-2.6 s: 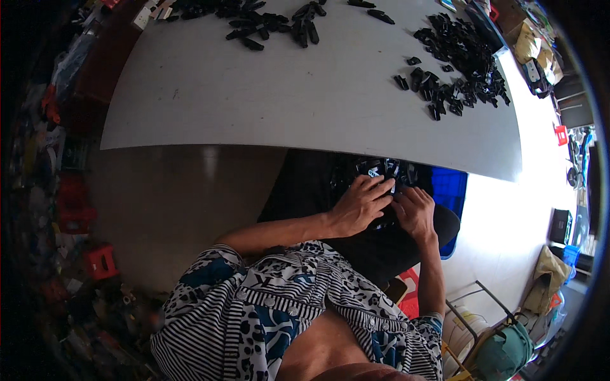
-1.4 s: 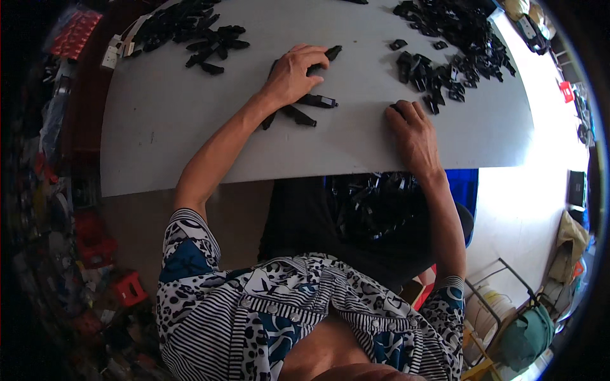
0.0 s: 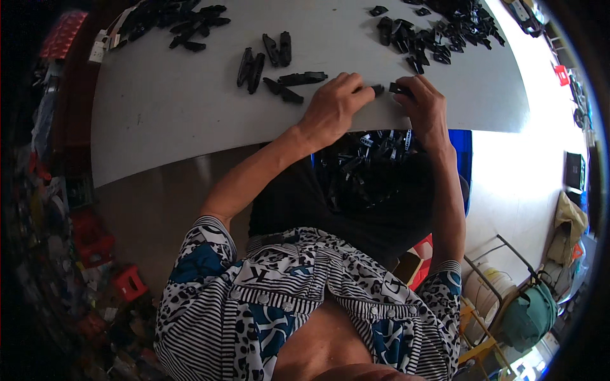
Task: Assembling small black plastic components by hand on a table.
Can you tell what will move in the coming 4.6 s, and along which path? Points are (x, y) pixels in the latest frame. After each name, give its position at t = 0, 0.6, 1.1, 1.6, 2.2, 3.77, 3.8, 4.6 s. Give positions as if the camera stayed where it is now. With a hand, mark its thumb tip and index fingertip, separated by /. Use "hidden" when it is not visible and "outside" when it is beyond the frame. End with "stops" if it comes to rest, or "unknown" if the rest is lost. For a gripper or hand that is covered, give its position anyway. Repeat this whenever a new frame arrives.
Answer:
long black plastic piece: (368, 90) (362, 98) (367, 106) stops
long black plastic piece: (283, 90) (283, 90) (283, 90) (296, 87) (352, 80) (361, 95) stops
long black plastic piece: (303, 78) (303, 78) (303, 78) (303, 78) (303, 78) (331, 67) (332, 66) (346, 71)
small black plastic clip: (399, 89) (378, 103) hidden hidden hidden hidden hidden hidden
small black plastic clip: hidden hidden hidden (419, 59) (385, 69) hidden hidden hidden
small black plastic clip: hidden hidden hidden hidden hidden (399, 39) (399, 38) (368, 59)
left hand: (361, 104)/(365, 97) (350, 105)/(354, 93) (326, 103)/(336, 86) (301, 95)/(296, 81) (342, 84)/(343, 71) (332, 78)/(332, 63) (337, 76)/(339, 62) (335, 81)/(337, 65)
right hand: (399, 98)/(400, 83) (385, 108)/(386, 98) (391, 102)/(394, 91) (419, 65)/(421, 57) (384, 73)/(384, 58) (401, 45)/(408, 41) (400, 44)/(406, 39) (369, 64)/(372, 51)

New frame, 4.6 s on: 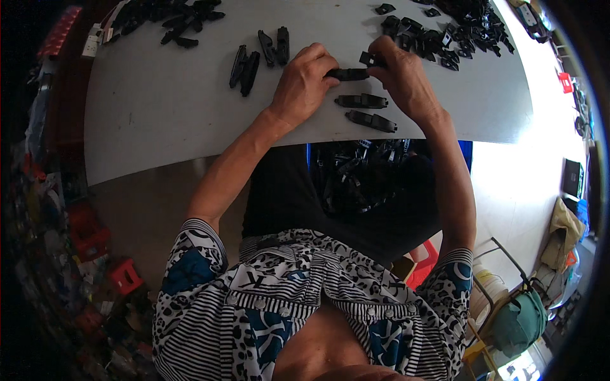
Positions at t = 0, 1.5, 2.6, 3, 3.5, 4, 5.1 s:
long black plastic piece: (347, 74) (351, 90) stops
long black plastic piece: (283, 46) hidden (343, 61) (343, 65) (351, 80) stops
long black plastic piece: (267, 48) (267, 48) (267, 48) (267, 48) (298, 45) (328, 44) (334, 56)
small black plastic clip: hidden (406, 32) (361, 59) (354, 66) hidden hidden hidden
small black plastic clip: hidden hidden hidden hidden hidden (385, 22) (356, 55)
left hand: (334, 82)/(337, 66) (320, 62)/(327, 53) (329, 66)/(339, 53) (338, 70)/(341, 59) (285, 37)/(273, 26) (321, 41)/(324, 27) (322, 59)/(322, 50)
right hand: (371, 66)/(375, 51) (399, 38)/(405, 30) (365, 61)/(368, 52) (357, 75)/(358, 62) (407, 29)/(415, 23) (392, 23)/(385, 16) (362, 61)/(365, 51)

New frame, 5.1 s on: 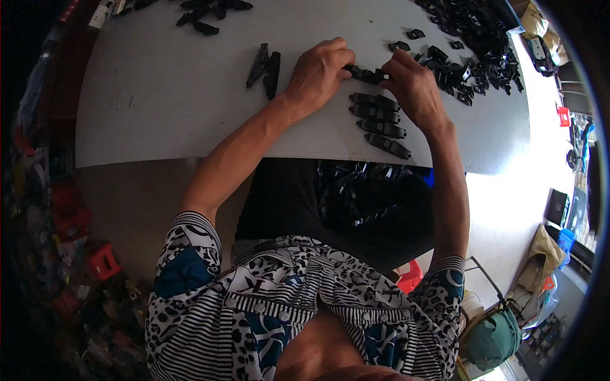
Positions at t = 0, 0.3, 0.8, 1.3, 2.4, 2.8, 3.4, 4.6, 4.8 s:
long black plastic piece: (360, 73) (362, 74) (366, 90) stops
long black plastic piece: (272, 75) (272, 75) (309, 65) (342, 58) (351, 63) (357, 78) (351, 79) stops
long black plastic piece: (257, 65) (257, 65) (257, 65) (257, 65) (257, 65) (257, 65) (321, 52) (332, 56) (332, 57)
small black plastic clip: (399, 47) (399, 47) (399, 47) (403, 39) (364, 63) hidden hidden hidden hidden
small black plastic clip: (416, 34) (416, 34) (416, 34) (416, 34) (416, 34) (416, 34) (407, 31) (347, 55) hidden
left hand: (345, 73)/(348, 64) (347, 73)/(349, 64) (300, 58)/(284, 55) (334, 67)/(332, 46) (339, 65)/(341, 53) (338, 76)/(335, 61) (323, 58)/(327, 45) stops
right hand: (384, 82)/(389, 73) (382, 80)/(387, 71) (395, 70)/(395, 63) (408, 41)/(402, 35) (368, 69)/(374, 58) (374, 78)/(375, 70) (417, 32)/(407, 25) (353, 62)/(357, 51) (344, 63)/(347, 52)

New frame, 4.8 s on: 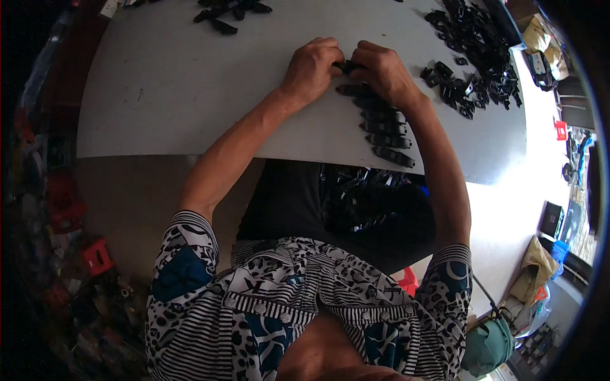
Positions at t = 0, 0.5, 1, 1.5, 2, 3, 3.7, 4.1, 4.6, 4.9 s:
long black plastic piece: hidden outside outside outside outside (363, 77) (361, 104) (357, 109) hidden hidden
long black plastic piece: outside outside outside outside outside (391, 110) (395, 123) (397, 124) hidden hidden
long black plastic piece: hidden outside outside outside outside (365, 64) (374, 97) (377, 98) hidden hidden
left hand: (336, 68)/(340, 59) (365, 177)/(378, 164) (334, 24)/(340, 11) outside outside (347, 56)/(352, 32) (353, 105)/(365, 74) (347, 113)/(355, 84) (365, 167)/(389, 146) (375, 199)/(401, 182)
right hand: (356, 73)/(359, 63) (400, 176)/(400, 167) (410, 77)/(411, 67) outside outside (426, 58)/(396, 48) (388, 126)/(396, 95) (390, 133)/(402, 97) (405, 179)/(400, 155) (429, 197)/(426, 179)

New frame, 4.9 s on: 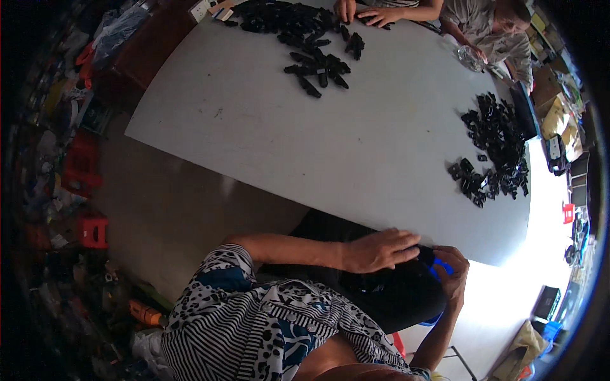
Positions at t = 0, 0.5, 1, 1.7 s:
bunch of long black plastic pieces: (318, 70) (318, 70) (315, 85) (328, 104)
left hand: (393, 264)/(418, 252) (302, 63)/(293, 44) (306, 56)/(295, 37) (325, 86)/(320, 69)
right hand: (436, 268)/(437, 253) (375, 131)/(371, 109) (331, 33)/(333, 21) (328, 79)/(325, 65)

